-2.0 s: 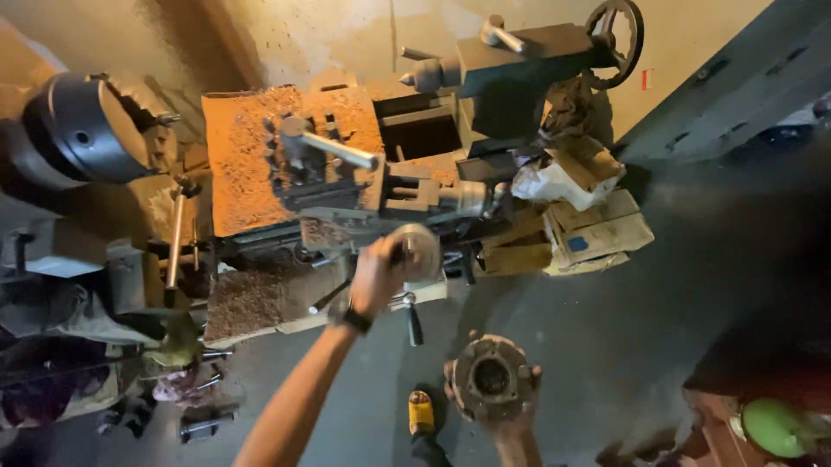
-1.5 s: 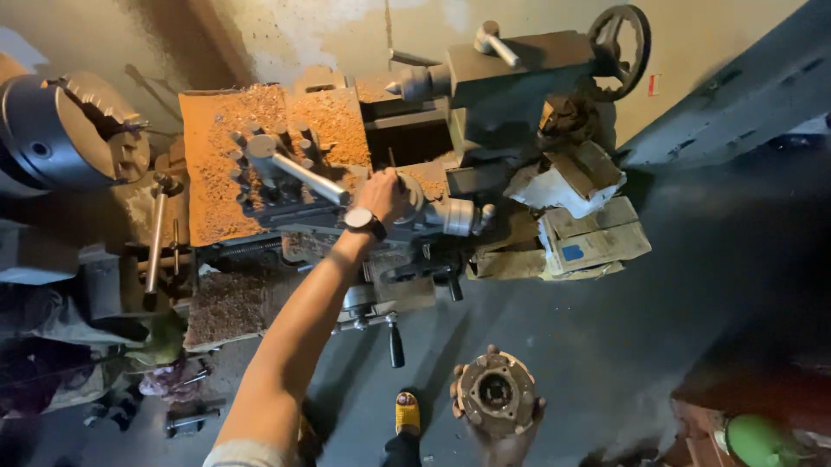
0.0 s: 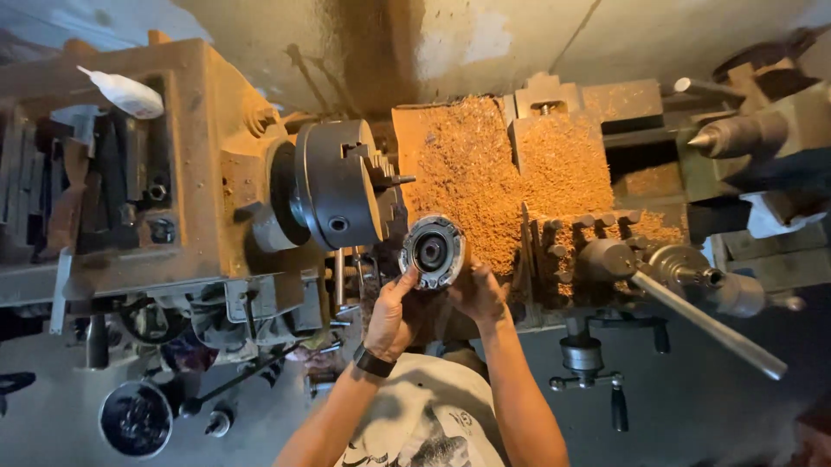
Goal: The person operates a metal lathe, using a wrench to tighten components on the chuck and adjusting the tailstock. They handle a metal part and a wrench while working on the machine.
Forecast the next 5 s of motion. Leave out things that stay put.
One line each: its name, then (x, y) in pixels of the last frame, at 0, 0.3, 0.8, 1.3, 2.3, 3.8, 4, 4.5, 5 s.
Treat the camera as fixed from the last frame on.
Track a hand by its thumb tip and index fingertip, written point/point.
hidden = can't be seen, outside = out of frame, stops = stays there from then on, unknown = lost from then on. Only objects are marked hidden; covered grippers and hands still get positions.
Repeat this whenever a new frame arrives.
round clutch assembly: (432, 250) (440, 248) (448, 213) (418, 176) (397, 170) stops
hex nut: (157, 192) (157, 192) (157, 192) (157, 192) (157, 192) (161, 188) (166, 186) (451, 182) (411, 181)
left hand: (411, 268)/(427, 261) (418, 268)/(432, 269) (373, 227)/(367, 213) (323, 148)/(314, 128) (329, 152)/(324, 127) (345, 150)/(340, 125) (350, 155)/(345, 130) (313, 155)/(313, 124) (317, 153)/(316, 125)
right hand: (483, 273)/(445, 245) (486, 261)/(443, 242) (466, 226)/(451, 204) (429, 192)/(433, 162) (410, 187)/(417, 154) (176, 198)/(174, 160) (186, 191)/(184, 164) (452, 167)/(454, 164) (413, 182)/(411, 177)

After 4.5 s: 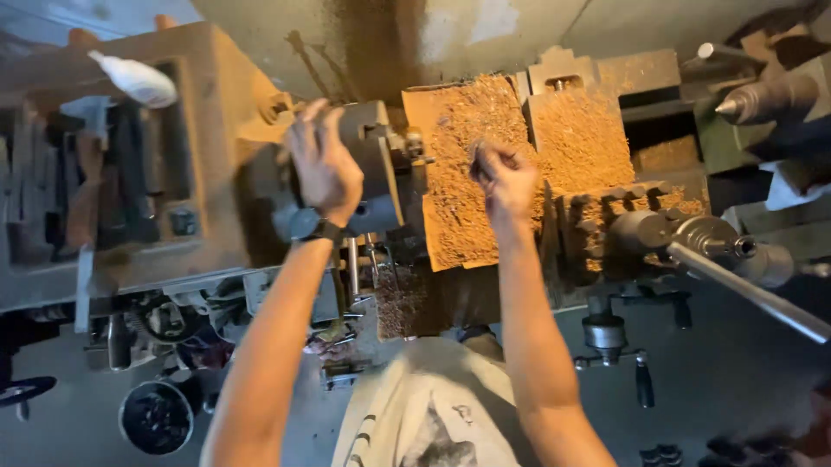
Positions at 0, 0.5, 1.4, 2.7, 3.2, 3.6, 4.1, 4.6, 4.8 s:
hex nut: (478, 166) (429, 172) stops
left hand: (340, 145)/(339, 112) (343, 142)/(341, 114) (344, 143)/(344, 119) (342, 145)/(346, 123) (343, 143)/(347, 124) (344, 143)/(348, 128) stops
right hand: (478, 152)/(478, 149) (433, 171)/(430, 167) (425, 169)/(425, 172) stops

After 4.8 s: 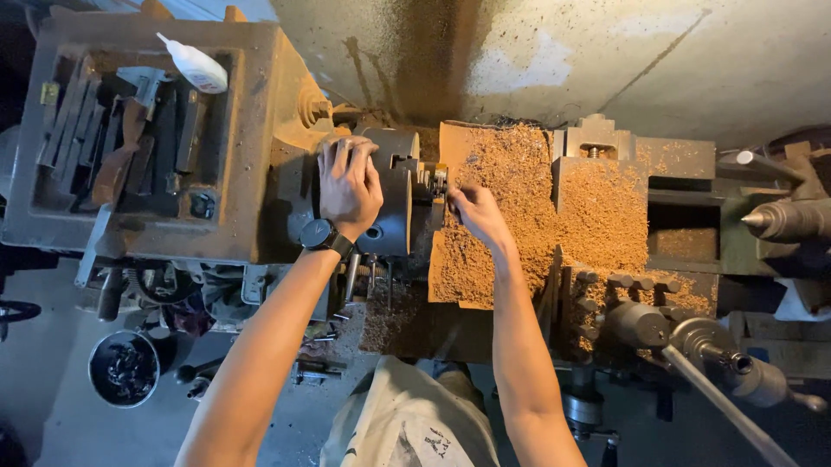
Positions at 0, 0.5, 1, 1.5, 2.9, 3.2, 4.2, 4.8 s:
round clutch assembly: (438, 193) (438, 193) (438, 193) (438, 193) (448, 201) (450, 197) (457, 195) (458, 201)
metal wrench: hidden hidden hidden hidden (450, 232) (437, 220) (439, 221) (443, 228)
left hand: (369, 161)/(373, 150) (369, 161)/(373, 149) (368, 160)/(371, 143) (409, 295)/(406, 291) (440, 237)/(445, 163) stops
right hand: (448, 198)/(449, 201) (449, 199)/(449, 203) (451, 194)/(450, 197) (457, 205)/(459, 207) (462, 241)/(452, 252) (446, 222)/(438, 237) (447, 219)/(437, 229) (448, 241)/(437, 256)

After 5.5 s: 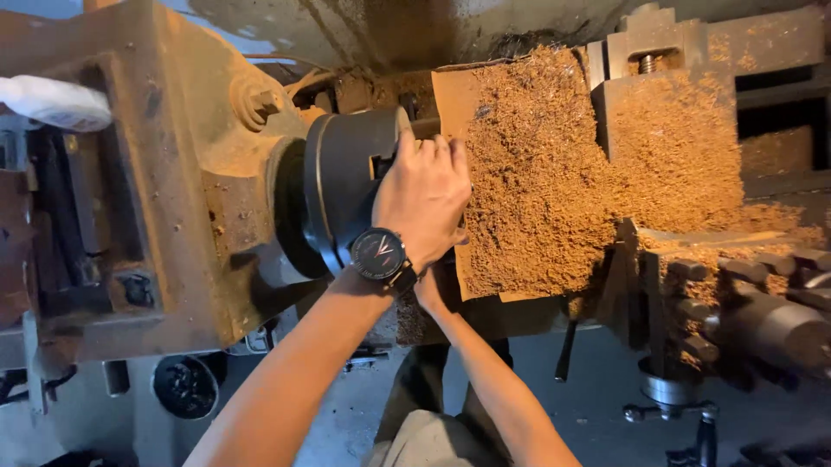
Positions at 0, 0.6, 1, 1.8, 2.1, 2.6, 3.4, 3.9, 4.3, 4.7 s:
round clutch assembly: (466, 175) (459, 169) (458, 186) (447, 176) stops
lathe chuck: (360, 185) (383, 189) (379, 195) (366, 205) stops
short thick metal cylinder: hidden hidden hidden hidden hidden hidden (562, 422) (553, 399) (553, 402) (580, 374)
left hand: (461, 241)/(451, 140) (420, 160)/(396, 125) (411, 185)/(387, 154) (652, 389)/(655, 362) (666, 394)/(666, 375) (665, 411)/(657, 391) (244, 310)/(237, 321) (255, 328)/(246, 316) (348, 358)/(336, 350) (593, 379)/(592, 358)
right hand: (414, 282)/(416, 271) (450, 199)/(473, 116) (450, 211)/(473, 149) (717, 284)/(722, 258) (706, 286)/(699, 263) (714, 319)/(719, 322) (550, 446)/(532, 390) (545, 423)/(533, 371) (543, 421)/(535, 369) (587, 377)/(572, 367)

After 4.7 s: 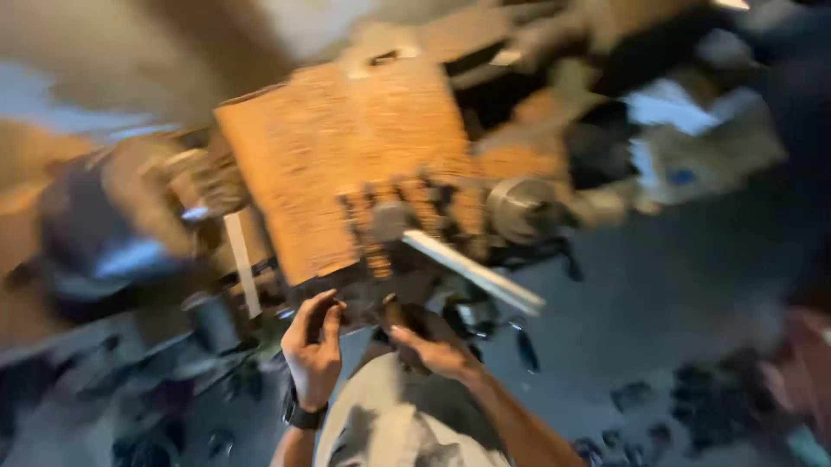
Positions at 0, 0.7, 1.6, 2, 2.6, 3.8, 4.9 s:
lathe chuck: (114, 223) (114, 223) (114, 223) (114, 223) (114, 223) (198, 197) (103, 214)
small dark-handled screwdriver: hidden hidden hidden hidden (172, 286) (288, 277) (369, 240)
left hand: (334, 310)/(332, 294) (457, 322)/(457, 309) outside outside (112, 304)/(78, 267) (130, 180)/(141, 189) (237, 312)/(225, 294)
right hand: (397, 326)/(400, 324) (516, 239)/(501, 221) (475, 351)/(472, 328) (113, 440)/(85, 413) (172, 304)/(166, 293) (286, 264)/(290, 258) (354, 225)/(358, 220)

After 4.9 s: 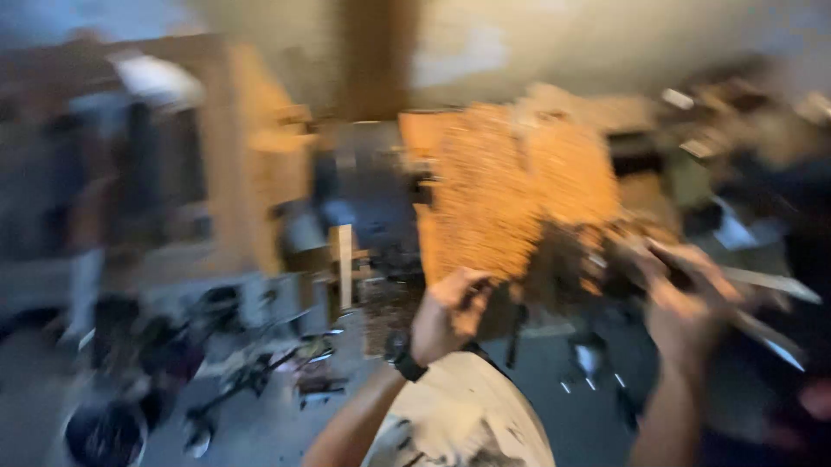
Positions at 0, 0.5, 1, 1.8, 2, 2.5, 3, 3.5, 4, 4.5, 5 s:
round clutch assembly: (423, 182) (423, 182) (423, 182) (423, 182) (423, 182) (423, 182) (423, 182) (423, 182) (423, 182) (423, 182) (417, 160)
small dark-handled screwdriver: (665, 263) (567, 258) (482, 253) (440, 279) (436, 278) (441, 280) (482, 271) (472, 270) (470, 271) (462, 255) (447, 163)
left hand: (481, 296)/(488, 277) (160, 229)/(150, 225) (209, 216)/(213, 212) (221, 225)/(221, 219) (208, 219)/(207, 212) (410, 279)/(410, 271) (428, 267)/(436, 262) (428, 270)/(432, 269) (435, 273)/(440, 269) (431, 263)/(434, 247) (408, 168)/(409, 163)
right hand: (647, 249)/(653, 247) (515, 226)/(518, 234) (479, 248)/(478, 240) (425, 284)/(426, 275) (422, 283)/(423, 275) (423, 288)/(422, 272) (461, 271)/(459, 271) (450, 269)/(450, 267) (448, 272)/(446, 270) (443, 252)/(444, 244) (492, 137)/(487, 166)

